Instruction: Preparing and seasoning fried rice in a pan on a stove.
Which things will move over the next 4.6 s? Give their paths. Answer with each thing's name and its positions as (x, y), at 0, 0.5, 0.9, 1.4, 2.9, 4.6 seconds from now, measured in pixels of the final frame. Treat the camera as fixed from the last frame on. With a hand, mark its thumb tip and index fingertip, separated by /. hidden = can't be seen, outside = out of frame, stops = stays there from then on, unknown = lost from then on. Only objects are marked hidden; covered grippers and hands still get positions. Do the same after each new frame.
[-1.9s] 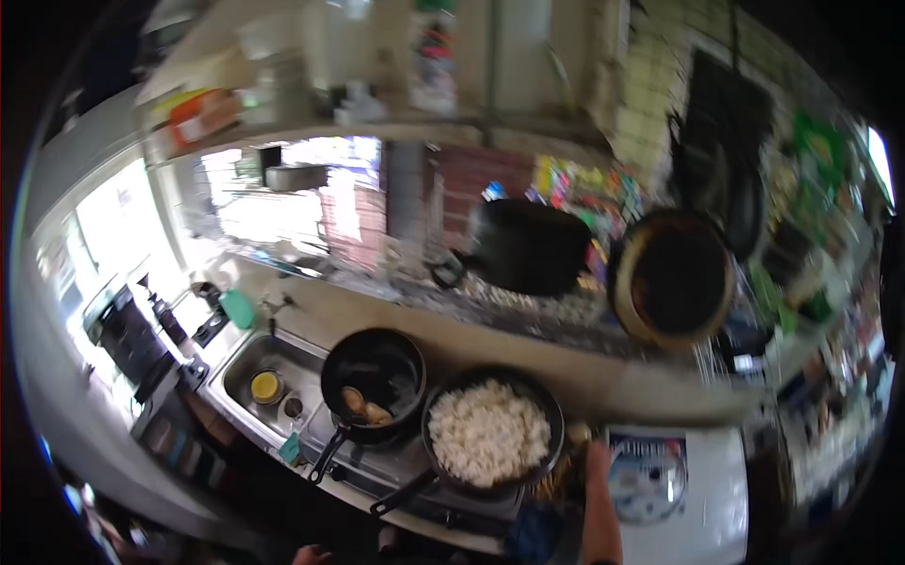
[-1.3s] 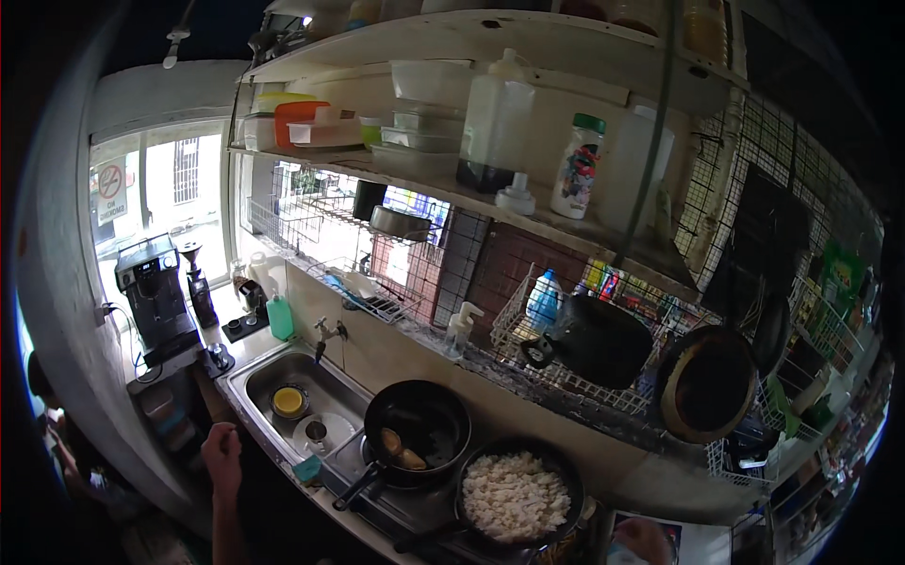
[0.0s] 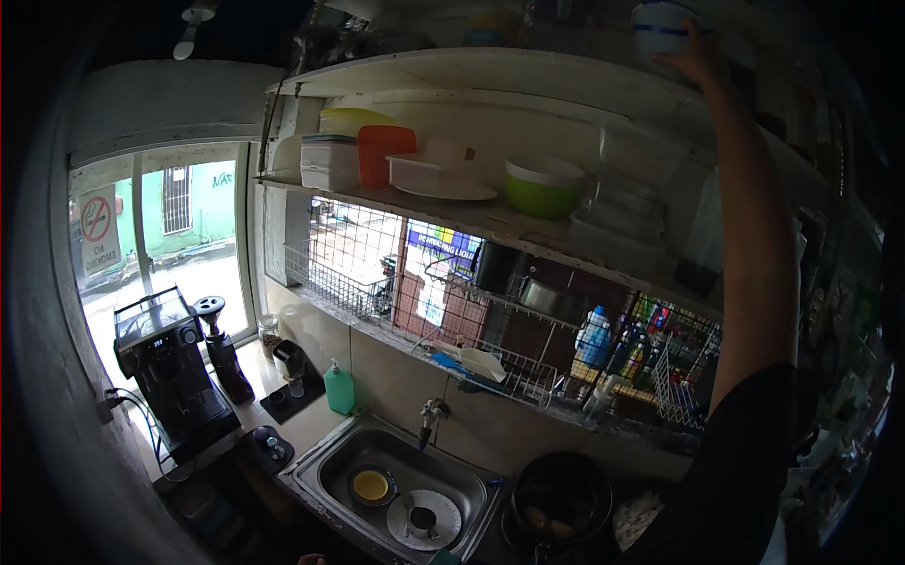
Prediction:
white plastic tub with blue handle: (667, 37) (737, 42) (458, 515) outside outside (611, 563)
round blue lid: (669, 7) (649, 189) (529, 454) outside outside (775, 528)
white plastic spoon: hidden hidden hidden hidden outside (644, 558)
left hand: (322, 559)/(325, 555) (351, 528)/(335, 489) (342, 509)/(410, 480) outside outside/(625, 561) (599, 548)/(601, 540)
right hand: (659, 46)/(682, 16) (738, 52)/(750, 32) outside/(601, 475) outside outside (659, 557)/(653, 553)

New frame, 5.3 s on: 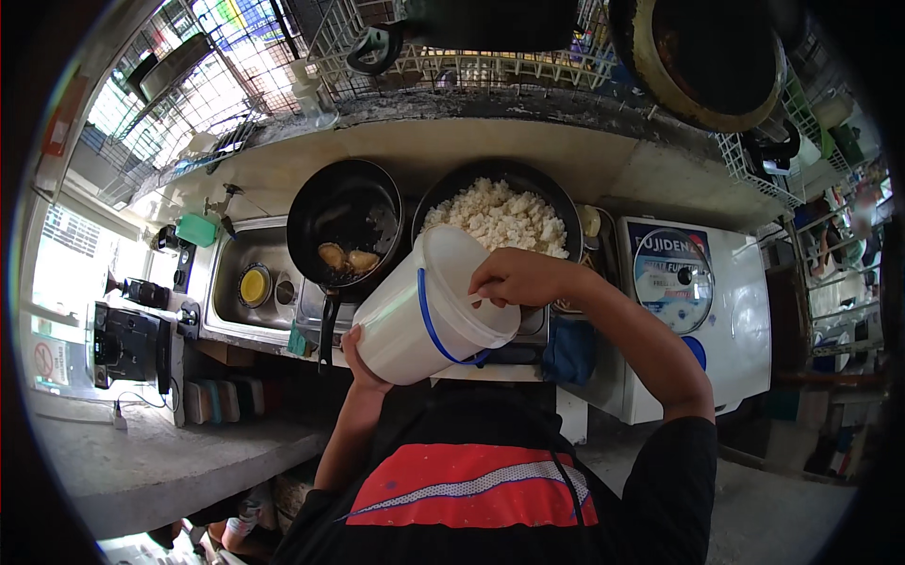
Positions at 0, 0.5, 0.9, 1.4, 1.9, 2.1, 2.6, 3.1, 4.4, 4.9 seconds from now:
white plastic tub with blue handle: (431, 308) (412, 306) (380, 330) (361, 340) (371, 328) (377, 326) (390, 309) (387, 305) (465, 310) (436, 297)
white plastic spoon: (477, 298) (541, 205) (529, 196) (500, 214) (533, 198) (565, 221) (536, 274) (549, 265) hidden hidden
left hand: (349, 325)/(385, 304) (342, 335)/(371, 308) (306, 363)/(335, 336) (294, 376)/(319, 349) (300, 364)/(324, 336) (303, 358)/(329, 332) (311, 338)/(339, 315) (305, 332)/(333, 310) (395, 316)/(411, 273) (372, 322)/(386, 276)
right hand: (483, 295)/(479, 300) (571, 208)/(566, 218) (556, 194)/(553, 204) (514, 207)/(515, 216) (557, 198)/(555, 208) (586, 219)/(583, 228) (562, 271)/(559, 272) (571, 267)/(568, 266) (507, 341)/(488, 298) (497, 270)/(496, 280)

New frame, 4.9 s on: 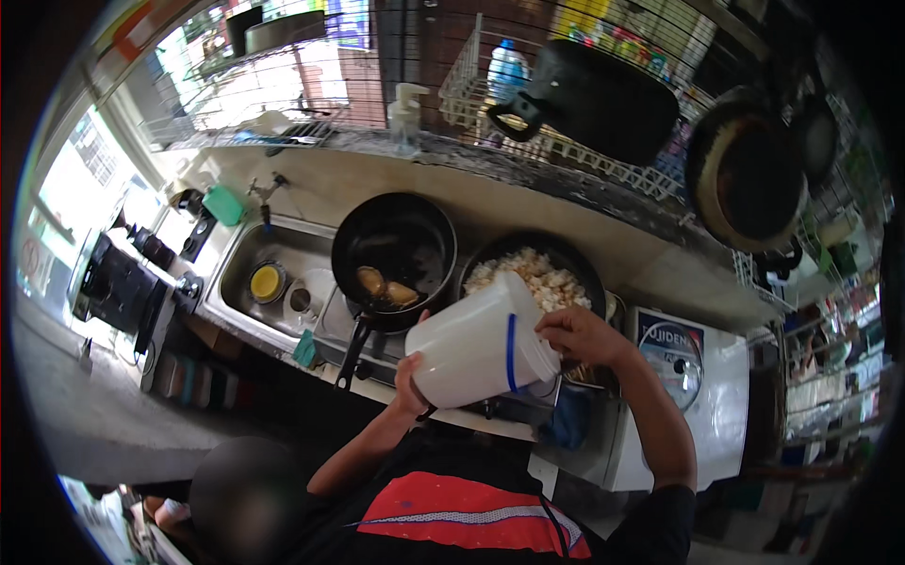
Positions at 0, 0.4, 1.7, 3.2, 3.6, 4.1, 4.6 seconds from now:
white plastic tub with blue handle: (481, 346) (471, 337) (392, 356) (483, 395) (458, 377) (437, 354) (412, 337)
white plastic spoon: hidden (599, 287) (535, 281) hidden hidden (549, 336) (536, 347)
left hand: (419, 355)/(433, 315) (394, 350)/(423, 329) (318, 390)/(340, 363) (417, 391)/(442, 348) (392, 386)/(408, 337) (368, 369)/(382, 328) (334, 353)/(361, 334)
right hand: (544, 334)/(539, 342) (621, 295)/(611, 304) (552, 278)/(551, 284) (525, 404)/(526, 404) (511, 389)/(505, 390) (572, 345)/(564, 352) (554, 353)/(552, 355)

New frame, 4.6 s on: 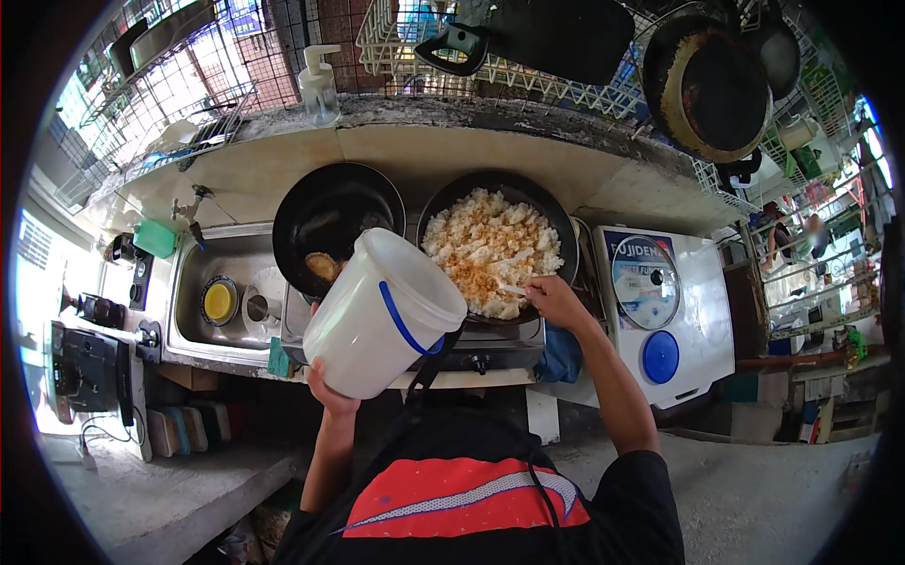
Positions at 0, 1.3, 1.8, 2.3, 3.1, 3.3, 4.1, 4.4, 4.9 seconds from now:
white plastic tub with blue handle: (380, 316) (493, 341) (491, 336) (464, 321) (406, 322) (395, 327) (450, 332) (456, 353) (517, 381)
white plastic spoon: (509, 290) hidden hidden (552, 280) (536, 215) (516, 214) (501, 338) (439, 373) (509, 388)
left hand: (306, 360)/(326, 329) (418, 345)/(427, 291) (431, 347)/(432, 299) (398, 345)/(410, 297) (331, 364)/(351, 332) (322, 375)/(341, 339) (385, 374)/(373, 347) (417, 409)/(404, 376) (464, 439)/(452, 405)
right hand: (528, 291)/(527, 294) (569, 312)/(562, 306) (541, 348)/(529, 328) (578, 280)/(575, 292) (557, 217)/(555, 225) (535, 211)/(534, 215) (525, 334)/(504, 324) (664, 312)/(676, 298) (658, 366)/(674, 359)

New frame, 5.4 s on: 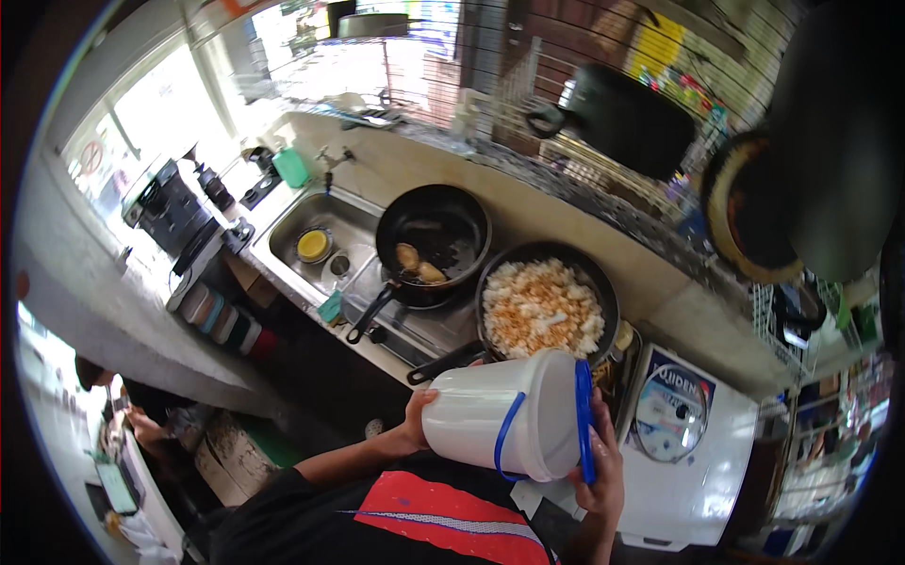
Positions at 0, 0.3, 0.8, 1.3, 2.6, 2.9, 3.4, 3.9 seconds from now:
white plastic tub with blue handle: (502, 415) (366, 397) (223, 360) (243, 336) hidden hidden hidden hidden
round blue lid: (584, 421) (400, 384) (210, 331) (228, 310) hidden hidden hidden hidden
left hand: (431, 391)/(467, 377) (321, 382)/(366, 358) (206, 369)/(235, 336) (225, 342)/(256, 316) (262, 273)/(266, 261) (251, 268)/(258, 264) (256, 276)/(260, 266) (287, 287)/(291, 284)
right hand: (566, 469)/(583, 426) (396, 469)/(385, 408) (228, 398)/(229, 334) (229, 321)/(246, 269) unknown

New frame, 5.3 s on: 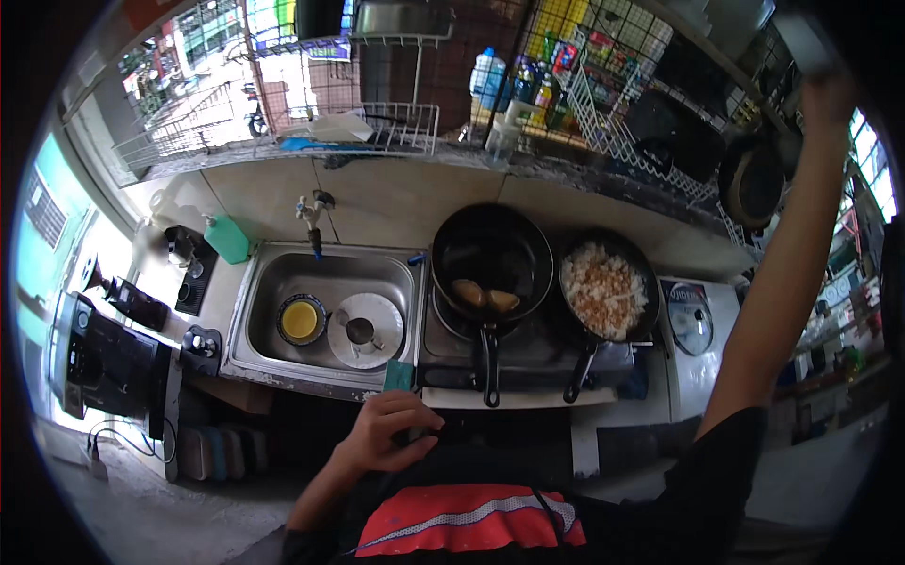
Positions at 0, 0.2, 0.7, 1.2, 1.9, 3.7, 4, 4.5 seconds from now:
clear seasoning shaker bottle: (807, 45) (687, 345) (500, 450) (501, 463) (583, 406) (678, 305) (676, 306) (678, 290)
green shaker cap: hidden (754, 307) (485, 426) (488, 444) (595, 365) (525, 403) stops
left hand: (434, 438)/(440, 423) (449, 453)/(461, 405) (511, 444)/(508, 439) (508, 461)/(505, 451) (617, 381)/(613, 380) (533, 387)/(530, 388) stops

